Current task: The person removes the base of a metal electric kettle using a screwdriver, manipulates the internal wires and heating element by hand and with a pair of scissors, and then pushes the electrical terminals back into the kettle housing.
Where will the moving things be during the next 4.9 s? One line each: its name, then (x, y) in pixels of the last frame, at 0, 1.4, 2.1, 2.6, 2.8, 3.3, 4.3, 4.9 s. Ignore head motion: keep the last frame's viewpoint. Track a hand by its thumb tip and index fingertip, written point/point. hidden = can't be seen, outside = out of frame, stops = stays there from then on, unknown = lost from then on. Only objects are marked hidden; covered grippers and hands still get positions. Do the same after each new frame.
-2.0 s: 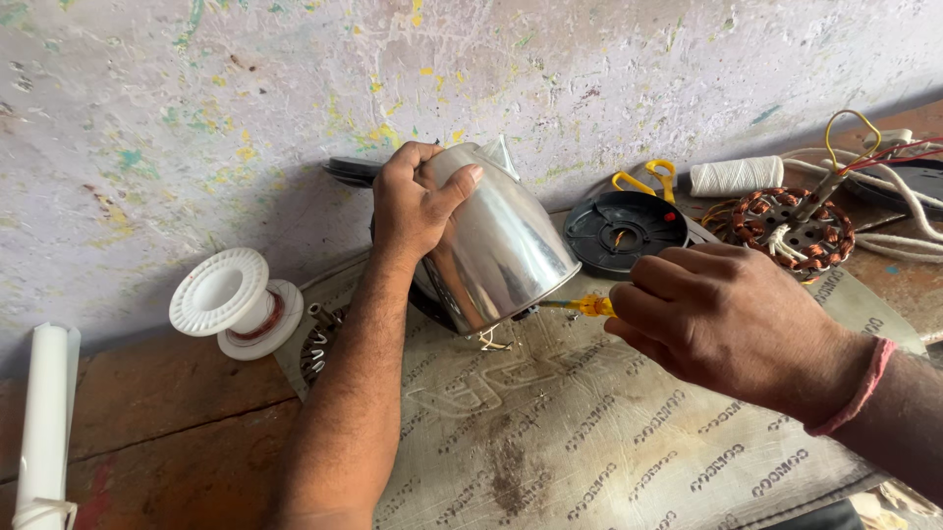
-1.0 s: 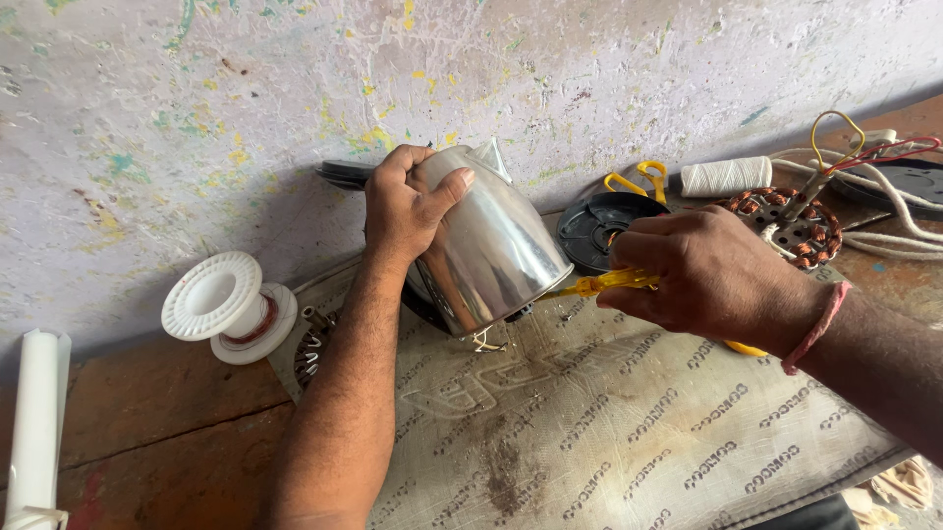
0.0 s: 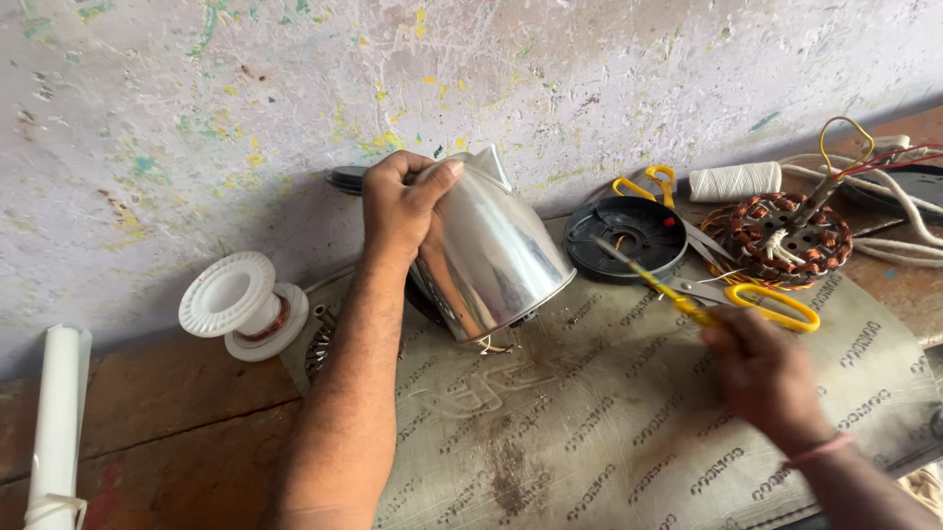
stainless steel electric kettle: (483, 247) (465, 191) (473, 232) (475, 236) stops
yellow-handled screwdriver: (681, 302) (668, 332) (665, 330) (658, 338) (637, 343) (604, 319) (592, 295) (590, 285)
left hand: (455, 169)/(438, 179) (363, 126)/(363, 140) (427, 154)/(416, 165) (439, 156)/(422, 171) stops
right hand: (711, 333)/(717, 313) (688, 355)/(701, 336) (688, 353)/(700, 335) (687, 361)/(693, 335) (670, 371)/(675, 340) (635, 352)/(625, 327) (640, 327)/(599, 298) (636, 312)/(597, 293)

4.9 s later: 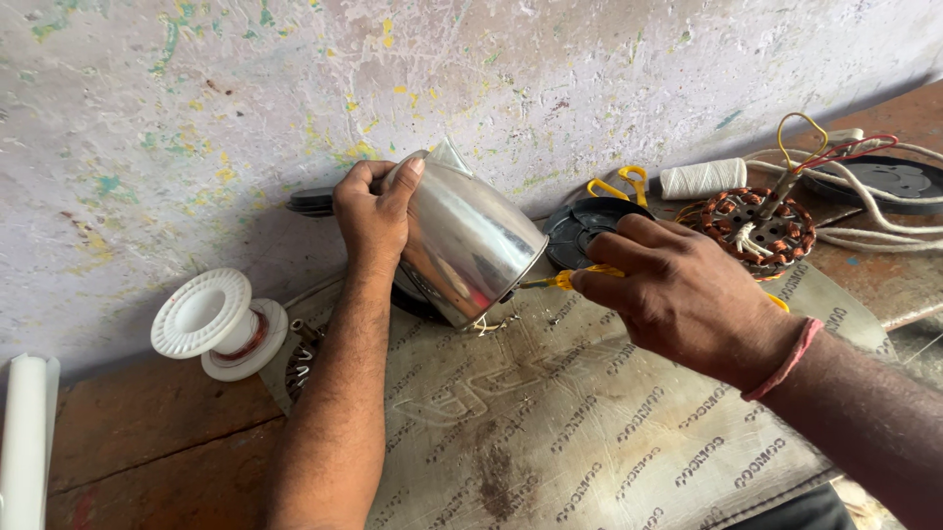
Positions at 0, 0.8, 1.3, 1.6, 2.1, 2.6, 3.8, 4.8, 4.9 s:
stainless steel electric kettle: (460, 238) (464, 237) (454, 215) (488, 227) (494, 226) (497, 228) (448, 208) (479, 248) (479, 250)
yellow-handled screwdriver: (570, 278) (712, 232) (664, 271) stops
round black plastic kettle base cover: (597, 236) (597, 236) (597, 236) (597, 236) (597, 236) (597, 236) (593, 211) (636, 252) (639, 269)
left hand: (419, 161)/(402, 177) (421, 161)/(406, 170) (360, 141)/(355, 151) (394, 171)/(410, 181) (476, 208)/(453, 161) (478, 196)/(466, 153) (408, 180)/(409, 143) (448, 217)/(464, 171) (450, 221)/(466, 174)
right hand: (617, 303)/(578, 286) (745, 276)/(720, 248) (592, 306)/(593, 280) (572, 262)/(539, 258) (548, 271)/(536, 273) (542, 283)/(541, 279) (623, 278)/(614, 266) (669, 324)/(641, 286) (671, 325)/(641, 285)

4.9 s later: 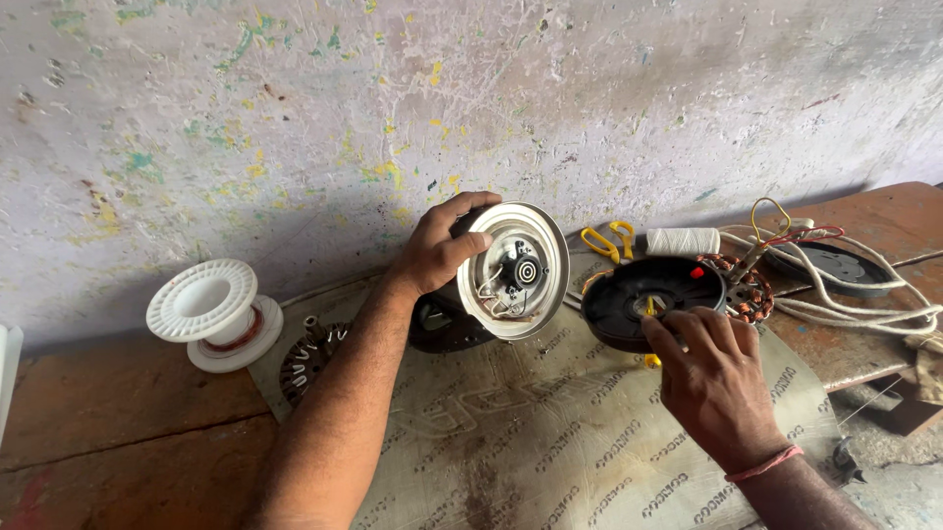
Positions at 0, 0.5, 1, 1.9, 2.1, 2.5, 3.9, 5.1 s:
stainless steel electric kettle: (502, 272) (504, 275) (492, 253) (487, 243) (489, 245) (515, 275) stops
yellow-handled screwdriver: (650, 314) (650, 314) (650, 314) (650, 314) (650, 314) (650, 314) (661, 332) (664, 361)
round black plastic kettle base cover: (653, 303) (615, 308) (607, 307) (601, 293) (609, 305) (599, 282) stops
left hand: (483, 243)/(498, 204) (490, 243)/(499, 207) (461, 223)/(470, 187) (449, 213)/(458, 178) (447, 217)/(459, 180) (498, 249)/(512, 208) (538, 304)/(546, 282) (530, 298)/(535, 259)
right hand: (668, 357)/(647, 319) (647, 340)/(620, 311) (622, 310)/(625, 299) (621, 302)/(616, 277) (640, 299)/(652, 277) (615, 318)/(639, 301) (657, 355)/(673, 333) (708, 428)/(688, 375)

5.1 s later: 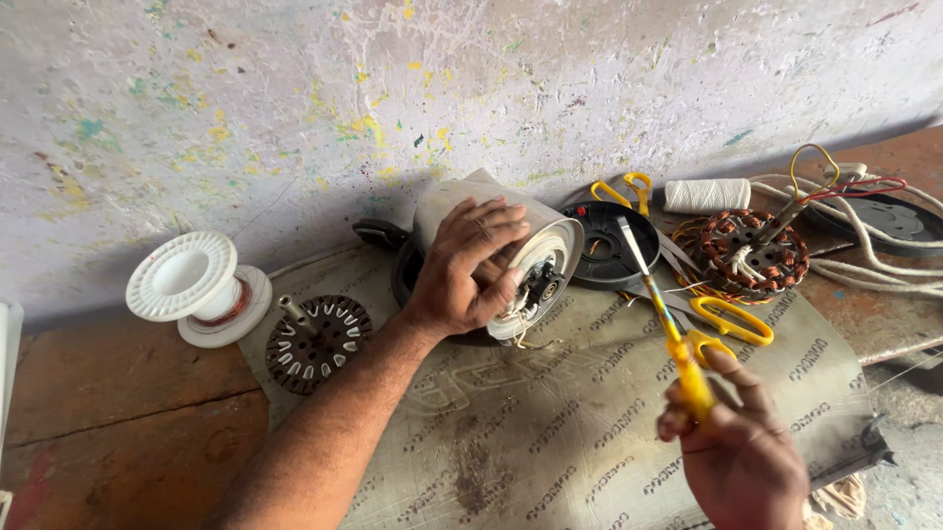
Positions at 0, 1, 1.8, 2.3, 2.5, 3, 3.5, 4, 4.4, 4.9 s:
stainless steel electric kettle: (498, 253) (485, 250) (505, 252) (502, 252) (498, 243) (492, 231) (497, 231) (499, 235) (502, 242) (505, 245)
yellow-handled screwdriver: (675, 343) (566, 284) (650, 259) (581, 272) (576, 269) (572, 269) (576, 264) (577, 263) (586, 262) (574, 277)
left hand: (516, 273)/(522, 228) (506, 258)/(505, 216) (501, 247)/(496, 215) (472, 219)/(467, 195) (465, 203)/(460, 181) (458, 179)/(455, 168) (470, 182)/(465, 173) (478, 186)/(473, 176) (501, 209)/(494, 195) (513, 215)/(506, 191)
right hand: (720, 422)/(702, 359) (517, 306)/(547, 261) (606, 248)/(600, 247) (540, 298)/(539, 258) (543, 299)/(538, 254) (543, 306)/(534, 236) (536, 298)/(540, 227) (541, 306)/(536, 229) (549, 295)/(546, 241) (528, 285)/(555, 259)

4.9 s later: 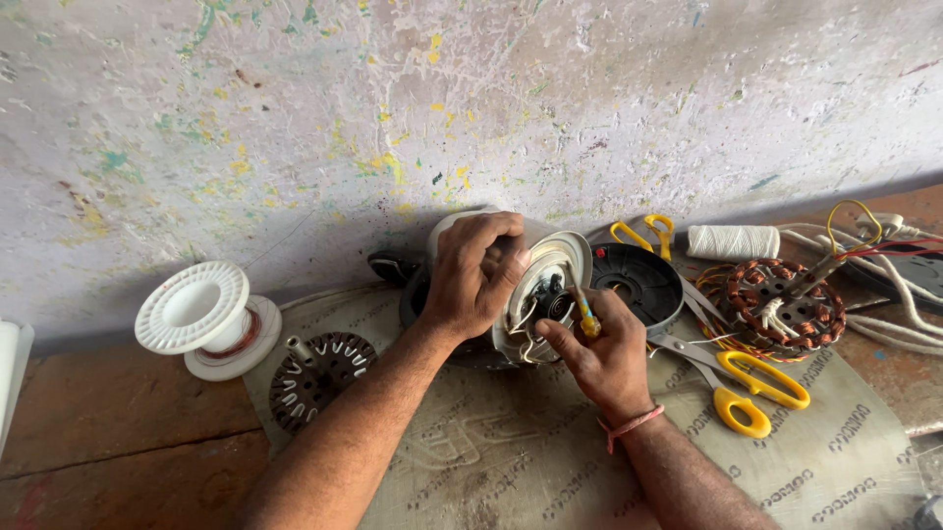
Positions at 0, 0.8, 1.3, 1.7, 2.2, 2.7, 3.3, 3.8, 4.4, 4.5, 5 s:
stainless steel electric kettle: (516, 284) (510, 270) (500, 263) (496, 266) (501, 274) (496, 277) stops
yellow-handled screwdriver: (588, 319) (577, 331) (564, 346) (641, 341) (688, 341) (676, 333) (659, 404) (674, 447) (604, 380) (603, 371) (607, 361)
left hand: (526, 255)/(519, 228) (487, 217)/(467, 188) (459, 205)/(444, 197) (468, 213)/(446, 192) (463, 219)/(444, 201) (459, 222)/(439, 202) stops
right hand: (539, 327)/(568, 299) (550, 340)/(572, 322) (537, 344)/(561, 323) (594, 332)/(591, 315) (660, 316)/(643, 322) (637, 335)/(652, 321) (649, 435)/(674, 393) (725, 501)/(764, 496) (624, 400)/(638, 383) (623, 391)/(635, 371) (615, 383)/(641, 356)

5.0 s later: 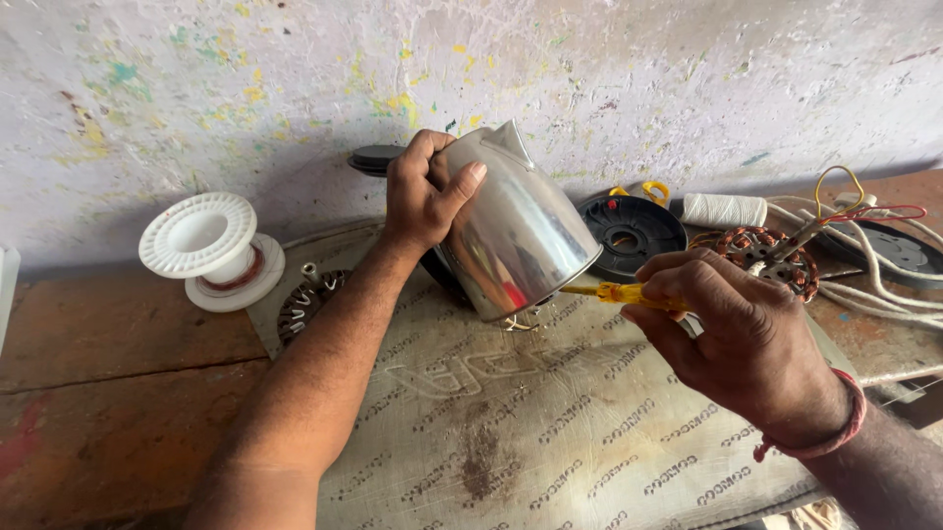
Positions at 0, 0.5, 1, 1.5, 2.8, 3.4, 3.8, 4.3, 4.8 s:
yellow-handled screwdriver: (625, 293) (623, 300) (619, 299) (622, 294) (616, 289) (682, 320) (623, 313) (610, 292) (589, 286)
right hand: (630, 313)/(657, 288) (633, 321)/(656, 304) (629, 322)/(647, 308) (632, 314)/(643, 285) (622, 312)/(640, 283) (689, 341)/(706, 327) (637, 346)/(648, 332) (629, 320)/(638, 303) (609, 306)/(610, 282)

